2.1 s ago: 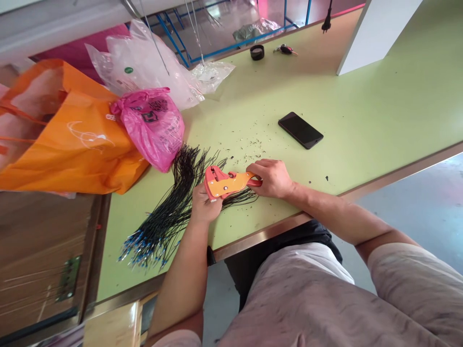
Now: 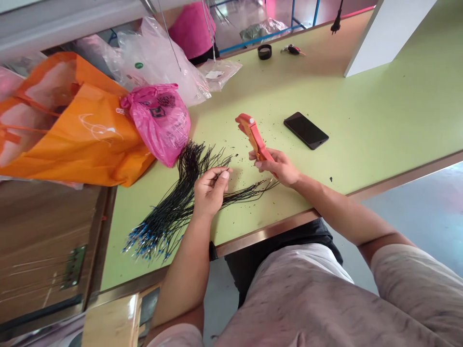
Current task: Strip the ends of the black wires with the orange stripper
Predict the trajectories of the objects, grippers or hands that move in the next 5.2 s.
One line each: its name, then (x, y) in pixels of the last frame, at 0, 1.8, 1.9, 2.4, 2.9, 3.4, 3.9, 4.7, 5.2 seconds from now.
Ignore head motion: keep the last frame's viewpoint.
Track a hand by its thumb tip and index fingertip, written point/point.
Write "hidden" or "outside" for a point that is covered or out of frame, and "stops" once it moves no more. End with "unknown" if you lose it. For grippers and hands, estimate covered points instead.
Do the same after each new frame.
orange and red wire stripper: (255, 139) (233, 179) (233, 179) (254, 147) (257, 138) (256, 139) (253, 144) (240, 215) (241, 214)
thin black wire: (216, 178) hidden (210, 192) (215, 179) (222, 179) (221, 178) hidden hidden hidden
thin black wire: hidden hidden hidden hidden hidden hidden (222, 193) (210, 182) (220, 184)
right hand: (253, 165)/(250, 157) (241, 186)/(247, 168) (241, 184)/(250, 172) (248, 165)/(255, 156) (251, 158)/(258, 156) (250, 160)/(258, 157) (249, 165)/(256, 160) (252, 211)/(245, 200) (252, 212)/(244, 200)

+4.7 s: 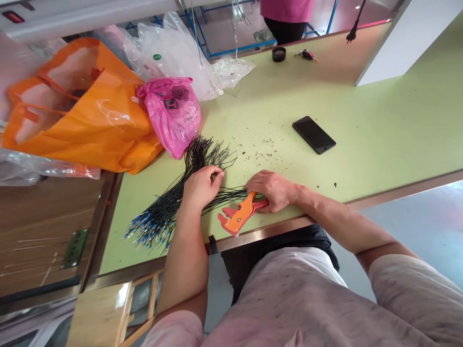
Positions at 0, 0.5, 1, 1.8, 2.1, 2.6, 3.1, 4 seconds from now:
orange and red wire stripper: (242, 212) (243, 212) (243, 183) (242, 177) (242, 178) (239, 185) (241, 185) (242, 181)
thin black wire: (215, 177) (226, 181) (216, 183) stops
left hand: (222, 174)/(222, 175) (241, 177)/(240, 178) (239, 173)/(234, 170) (243, 180)/(238, 177) (243, 186)/(239, 180) (242, 189)/(235, 182) (244, 193)/(239, 183) (237, 182)/(236, 177)
right hand: (255, 209)/(248, 198) (254, 210)/(247, 198) (252, 189)/(250, 171) (253, 182)/(253, 167) (252, 181)/(252, 166) (250, 183)/(249, 164) (247, 188)/(250, 170) (251, 181)/(253, 167)

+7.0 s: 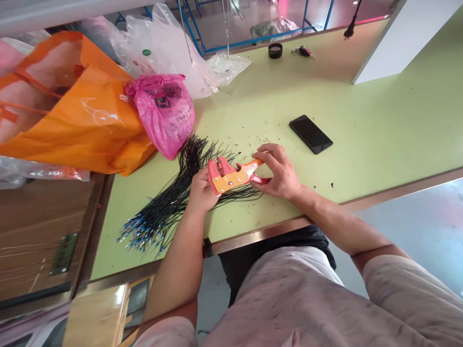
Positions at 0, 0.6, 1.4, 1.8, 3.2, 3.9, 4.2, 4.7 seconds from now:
orange and red wire stripper: (236, 177) (231, 177) (232, 181) (245, 160) hidden (266, 139) (258, 149) (259, 148)
thin black wire: (210, 182) (206, 187) (208, 192) (215, 178) (237, 185) hidden hidden hidden
right hand: (251, 175)/(249, 156) (244, 183)/(248, 160) (241, 185)/(252, 172) (245, 178)/(256, 166) unknown

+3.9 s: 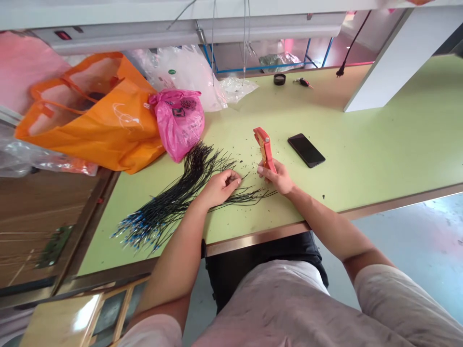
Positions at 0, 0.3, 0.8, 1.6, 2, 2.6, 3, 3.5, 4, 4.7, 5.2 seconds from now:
orange and red wire stripper: (265, 150) (258, 159) (259, 158) (266, 155) (264, 155) (261, 157) (261, 157) (262, 159) (257, 163) (267, 154) (263, 161)
thin black wire: (229, 180) (229, 180) (236, 181) (235, 181) (235, 184) (234, 184) (234, 181) (236, 183) (238, 188) (234, 184) (231, 179)
left hand: (241, 180)/(238, 182) (244, 176)/(239, 179) (240, 176)/(245, 178) (243, 179)/(248, 178) (245, 179)/(249, 177) (245, 179)/(250, 174) (248, 181)/(245, 171) (249, 181)/(249, 182) (252, 185)/(252, 186) (248, 181)/(249, 181) (246, 176)/(245, 178)
right hand: (255, 169)/(260, 168) (252, 179)/(254, 173) (252, 182)/(254, 173) (258, 178)/(258, 169) (257, 178)/(258, 170) (256, 180)/(257, 171) (256, 180)/(256, 172) (255, 183)/(255, 173) (251, 187)/(255, 176) (254, 176)/(259, 171) (253, 187)/(254, 176)

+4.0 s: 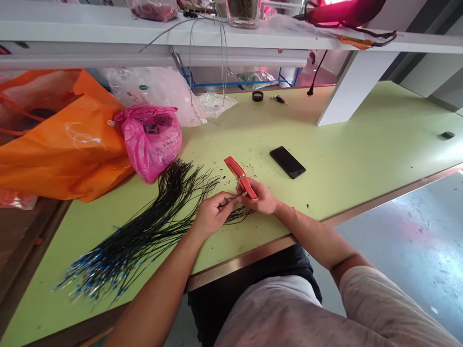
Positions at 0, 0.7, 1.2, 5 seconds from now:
orange and red wire stripper: (241, 178) (251, 169) (247, 176) (224, 202)
thin black wire: (223, 205) (218, 202) (215, 197) hidden
left hand: (237, 201)/(237, 202) (233, 198)/(234, 197) (230, 192)/(229, 194) unknown
right hand: (236, 204)/(240, 192) (239, 192)/(244, 186) (239, 204)/(239, 192) (239, 203)/(236, 188)

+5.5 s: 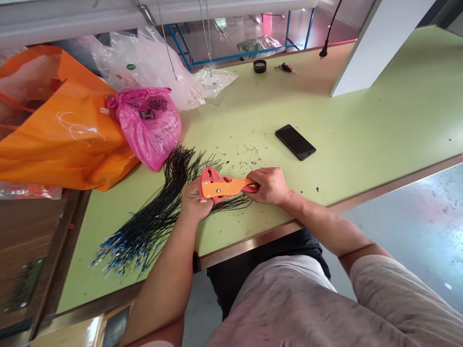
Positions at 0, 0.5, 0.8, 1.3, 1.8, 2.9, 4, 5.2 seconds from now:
orange and red wire stripper: (226, 187) (226, 185) (226, 187) (226, 185) (226, 187) (224, 187) (224, 186) (242, 169)
thin black wire: (200, 195) (200, 193) (200, 194) (200, 195) (200, 195) hidden (199, 196) (213, 182)
left hand: (218, 190)/(210, 189) (217, 182)/(216, 181) (215, 181)/(215, 183) unknown
right hand: (242, 187)/(249, 185) (242, 184)/(241, 170) (241, 187)/(239, 173) (243, 184)/(248, 182) (241, 185)/(241, 172) (241, 186)/(245, 181) (239, 186)/(242, 177) (241, 190)/(244, 186)

